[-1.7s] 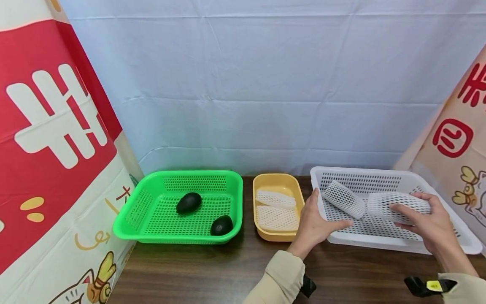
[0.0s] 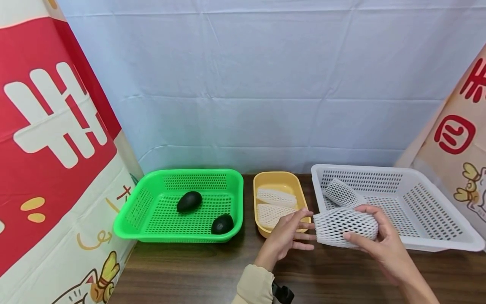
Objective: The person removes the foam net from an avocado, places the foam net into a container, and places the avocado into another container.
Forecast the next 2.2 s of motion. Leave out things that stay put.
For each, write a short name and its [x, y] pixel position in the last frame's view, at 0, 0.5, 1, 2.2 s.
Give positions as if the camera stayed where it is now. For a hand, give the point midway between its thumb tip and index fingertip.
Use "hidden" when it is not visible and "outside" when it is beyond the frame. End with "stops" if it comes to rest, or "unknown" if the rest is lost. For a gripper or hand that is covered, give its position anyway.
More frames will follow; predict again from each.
white foam net sleeve: [345, 227] [329, 237] [320, 242] [300, 249]
dark avocado: [349, 227] [332, 236] [321, 242] [298, 248]
left hand: [315, 210] [315, 215] [319, 229] [295, 242]
right hand: [355, 223] [341, 231] [332, 236] [316, 246]

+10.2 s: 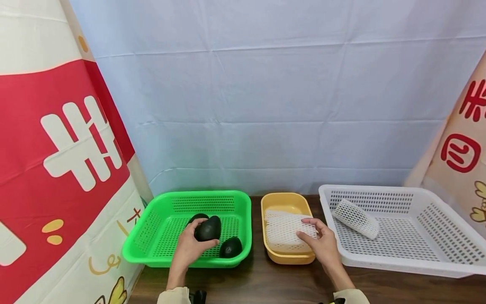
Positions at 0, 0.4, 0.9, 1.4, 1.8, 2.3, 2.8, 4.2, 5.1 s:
white foam net sleeve: [290, 231] [289, 233] [285, 235] [283, 236] [281, 238] [280, 239] [280, 240] [290, 237] [290, 237]
dark avocado: [208, 230] [207, 228] [208, 232] [209, 240] [210, 241] [208, 242] [205, 241] [201, 239] [201, 239]
left hand: [219, 229] [216, 230] [216, 235] [215, 240] [216, 240] [212, 236] [208, 234] [214, 218] [237, 209]
right hand: [306, 226] [302, 228] [298, 235] [294, 232] [290, 242] [289, 243] [289, 242] [293, 217] [322, 204]

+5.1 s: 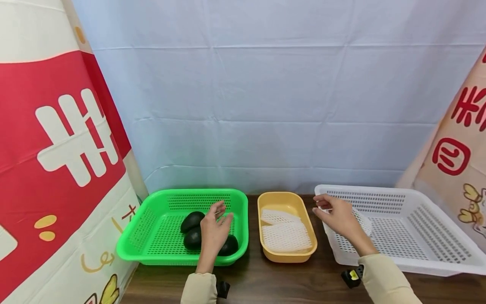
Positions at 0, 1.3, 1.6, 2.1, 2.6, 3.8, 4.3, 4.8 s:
white foam net sleeve: [362, 222] [362, 222] [362, 222] [362, 222] [362, 222] [351, 217] stops
left hand: [235, 207] [292, 228] [305, 234] [324, 243] [339, 246] [346, 238] [345, 235] unknown
right hand: [318, 204] [354, 196] [357, 193] [363, 193] [367, 195] [352, 211] stops

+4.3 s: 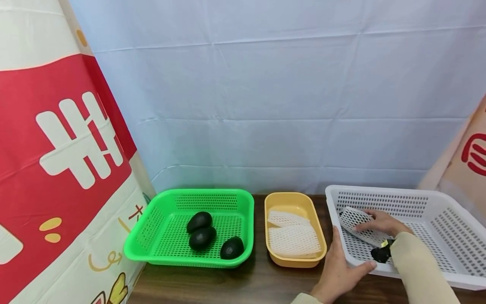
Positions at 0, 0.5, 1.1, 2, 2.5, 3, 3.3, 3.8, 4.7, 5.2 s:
white foam net sleeve: [361, 225] [361, 224] [362, 221] [367, 209] [368, 201] [366, 202] [363, 210] [346, 238] [330, 260] [325, 261]
dark avocado: [356, 221] [357, 222] [357, 217] [363, 206] [365, 198] [363, 201] [359, 208] [342, 236] [327, 259] [321, 260]
right hand: [365, 218] [366, 219] [368, 213] [374, 202] [375, 199] [372, 201] [366, 209] [349, 233] [333, 256] [333, 253]

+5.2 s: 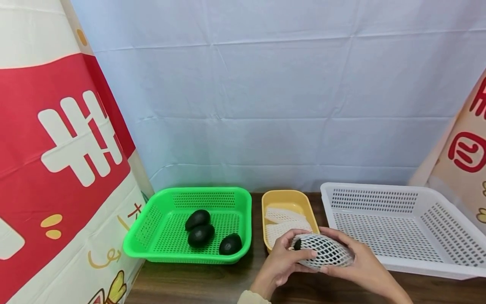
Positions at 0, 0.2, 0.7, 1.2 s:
white foam net sleeve: [321, 253] [322, 255] [318, 260] [306, 268]
dark avocado: [317, 252] [316, 254] [311, 259] [302, 267]
left hand: [319, 243] [315, 244] [308, 247] [295, 257]
right hand: [328, 246] [332, 246] [330, 257] [320, 264]

